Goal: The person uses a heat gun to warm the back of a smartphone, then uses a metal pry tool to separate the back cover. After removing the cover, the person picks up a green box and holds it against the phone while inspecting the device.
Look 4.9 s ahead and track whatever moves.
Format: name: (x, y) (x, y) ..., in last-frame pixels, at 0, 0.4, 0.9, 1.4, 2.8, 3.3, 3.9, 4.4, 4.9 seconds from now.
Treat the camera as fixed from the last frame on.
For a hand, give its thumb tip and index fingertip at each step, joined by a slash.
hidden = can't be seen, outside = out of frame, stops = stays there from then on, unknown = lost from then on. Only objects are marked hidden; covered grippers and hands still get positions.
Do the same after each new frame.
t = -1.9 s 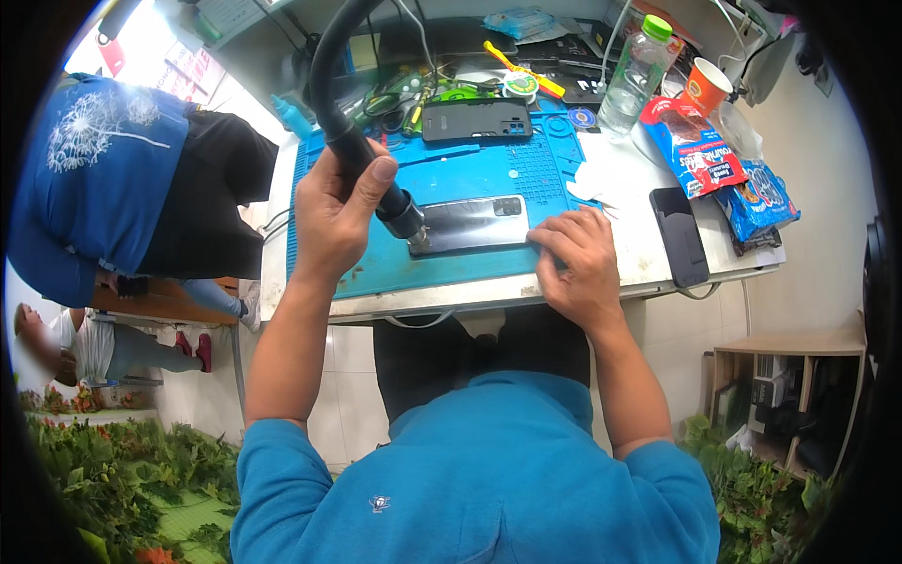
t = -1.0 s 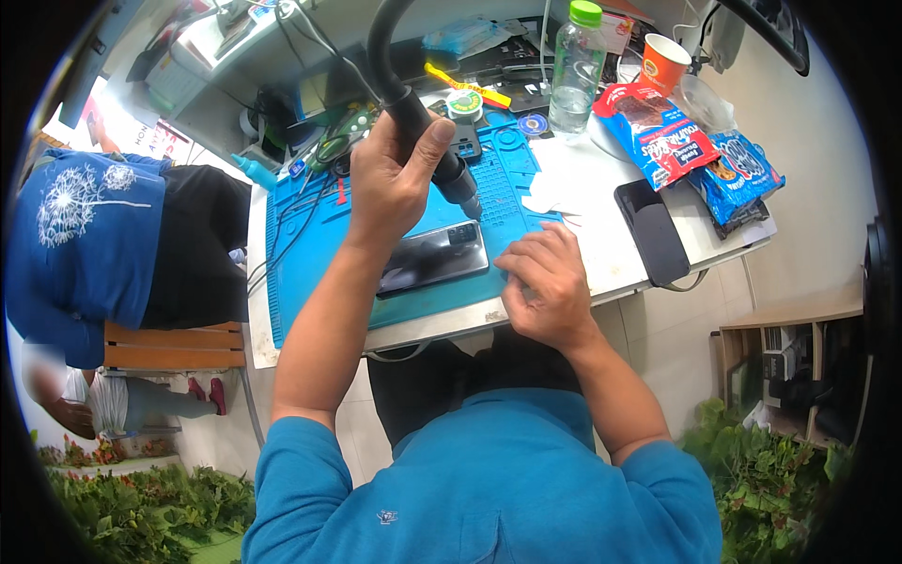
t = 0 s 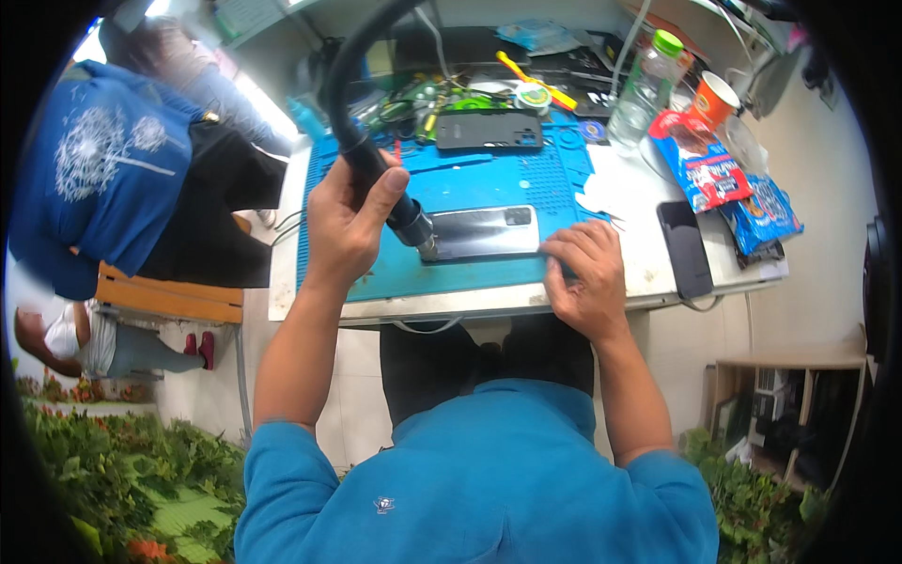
black heat gun with hose: (386, 193) (505, 168) (406, 109) outside hidden hidden hidden hidden hidden
left hand: (401, 171)/(399, 168) (524, 152)/(514, 145) (453, 107)/(437, 73) (629, 97)/(744, 39) (417, 317)/(412, 282) (436, 318)/(429, 275) (443, 312)/(431, 268) (435, 273)/(417, 238) (402, 252)/(391, 209)
right hand: (560, 262)/(554, 250) (574, 260)/(569, 247) (577, 312)/(570, 294) (723, 132)/(774, 56) unknown

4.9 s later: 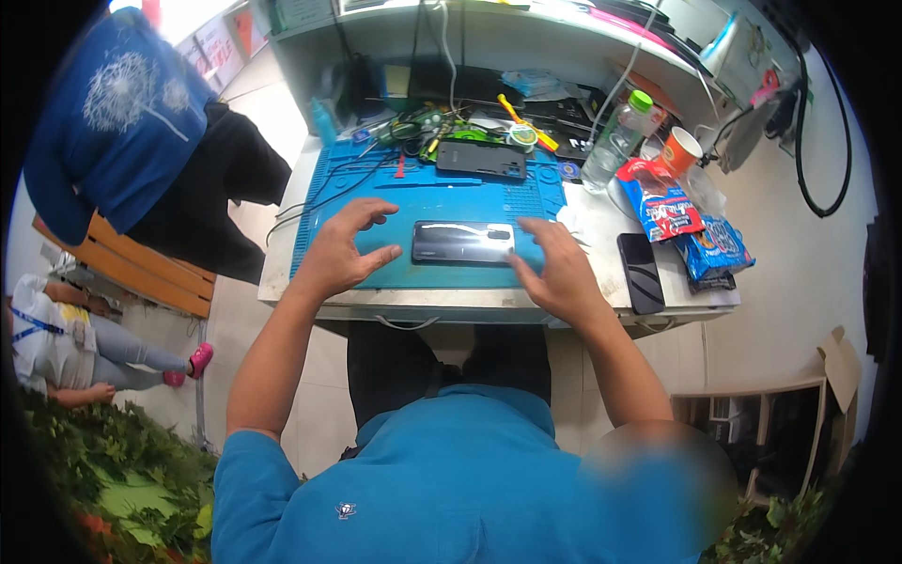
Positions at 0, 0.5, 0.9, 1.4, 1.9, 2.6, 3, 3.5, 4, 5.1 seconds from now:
silver-gray smartphone: (464, 243) (464, 243) (464, 243) (464, 243) (464, 243) (464, 243) (464, 243) (464, 243) (464, 243) (443, 237)
flat metal pry tool with black handle: hidden hidden hidden hidden hidden hidden hidden (490, 116) (413, 187) (384, 211)
left hand: (399, 250)/(394, 212) (466, 302)/(450, 227) (434, 313)/(431, 248) (412, 140)/(407, 119) (469, 132)/(476, 123) (460, 115)/(458, 113) (455, 122)/(454, 118) (477, 118)/(474, 117) (412, 193)/(416, 172) (403, 240)/(392, 252)
right hand: (517, 260)/(523, 224) (448, 308)/(466, 236) (432, 337)/(450, 242) unknown

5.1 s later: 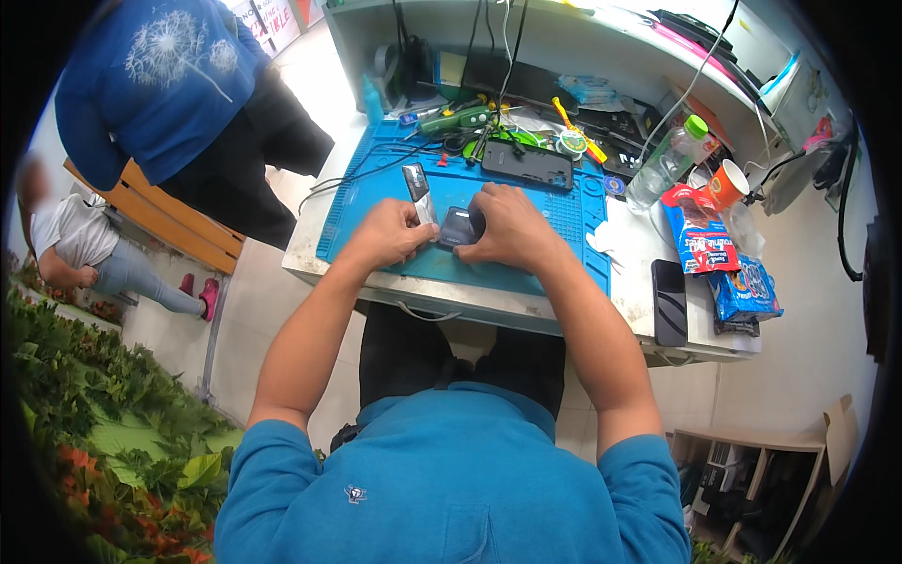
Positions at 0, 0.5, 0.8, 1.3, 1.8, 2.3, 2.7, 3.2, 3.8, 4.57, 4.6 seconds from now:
flat metal pry tool with black handle: (421, 196) (420, 196) (418, 195) (426, 189) (429, 184) (431, 177) (428, 174) (416, 184) stops
left hand: (436, 229)/(423, 239) (434, 230)/(418, 240) (434, 228)/(417, 238) (437, 227)/(422, 231) (440, 220)/(423, 225) (444, 208)/(424, 216) (442, 206)/(429, 213) (430, 197)/(433, 213) (438, 205)/(440, 218) (424, 202)/(432, 213) (427, 200)/(435, 209)
right hand: (464, 251)/(481, 219) (465, 252)/(483, 221) (465, 252)/(483, 219) (466, 252)/(481, 218) (466, 252)/(478, 220) (464, 253)/(474, 218) (464, 252)/(478, 220) (444, 235)/(449, 210) (451, 218)/(455, 214) (460, 209)/(469, 187) (460, 205)/(468, 183)

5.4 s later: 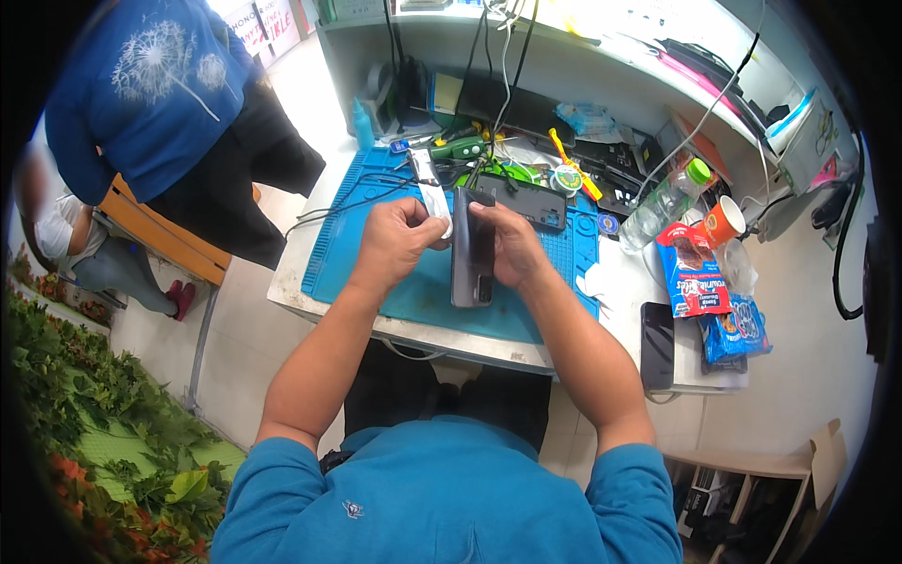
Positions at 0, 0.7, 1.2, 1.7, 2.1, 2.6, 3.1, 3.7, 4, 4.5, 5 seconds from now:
flat metal pry tool with black handle: (430, 185) (430, 186) (428, 191) (423, 197) (423, 198) (422, 196) (409, 184) stops
right hand: (476, 205)/(468, 205) (474, 204)/(477, 199) (472, 210)/(478, 199) (472, 209)/(477, 200) (471, 210)/(478, 199) (468, 204)/(475, 199) (454, 215)/(464, 207) (457, 215)/(467, 210) (460, 211)/(462, 208) (456, 214)/(468, 208) (464, 207)/(467, 204)

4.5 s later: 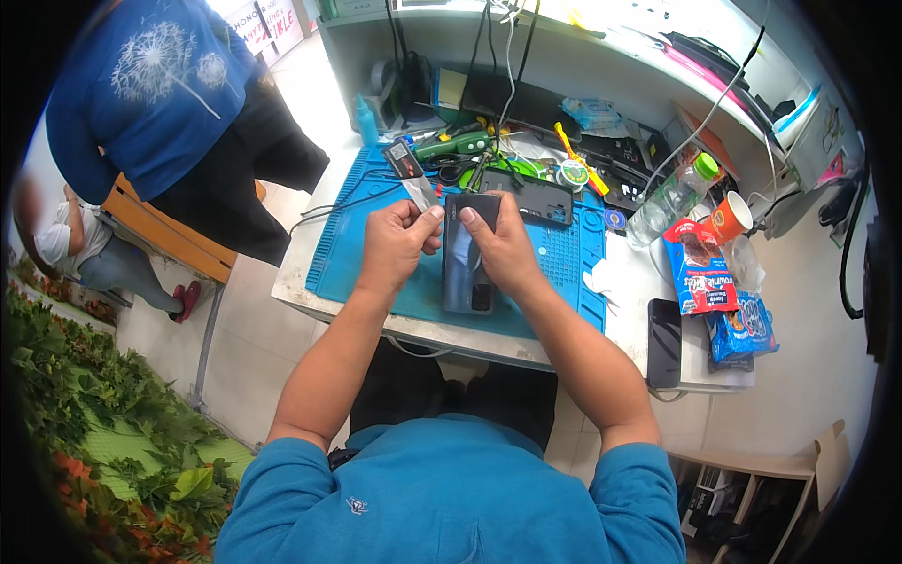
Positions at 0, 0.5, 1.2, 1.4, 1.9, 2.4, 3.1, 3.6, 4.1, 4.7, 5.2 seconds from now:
flat metal pry tool with black handle: (413, 176) (413, 180) (415, 179) (414, 180) (413, 182) (413, 186) (410, 192) (408, 191) (404, 199) (403, 206) (404, 207)
left hand: (442, 208)/(439, 218) (438, 203)/(438, 213) (444, 205)/(441, 216) (440, 205)/(441, 215) (446, 210)/(440, 222) (440, 210)/(441, 219) (437, 213)/(437, 222) (442, 215)/(439, 224) (439, 218)/(436, 230) (436, 224)/(436, 236) (437, 230)/(434, 241)

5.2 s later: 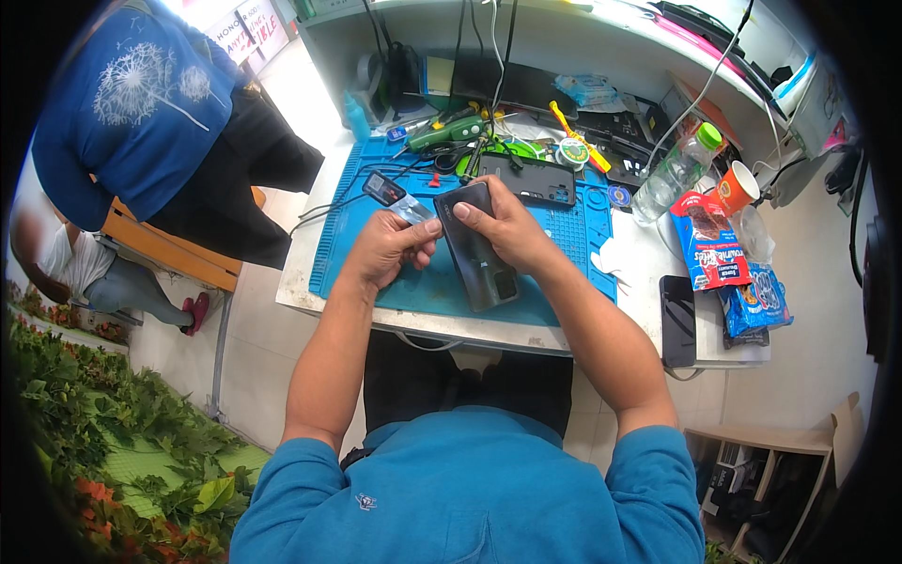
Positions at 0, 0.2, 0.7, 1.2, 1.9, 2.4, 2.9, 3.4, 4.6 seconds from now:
flat metal pry tool with black handle: (400, 200) (400, 200) (402, 196) (401, 196) (399, 194) (398, 191) (397, 189) (399, 186) (410, 182)
left hand: (437, 221)/(435, 232) (435, 221)/(434, 233) (434, 220)/(433, 231) (432, 208)/(432, 219) (429, 203)/(428, 212) (426, 201)/(424, 209) (424, 199)/(422, 208) (431, 201)/(428, 211) (435, 210)/(437, 221)

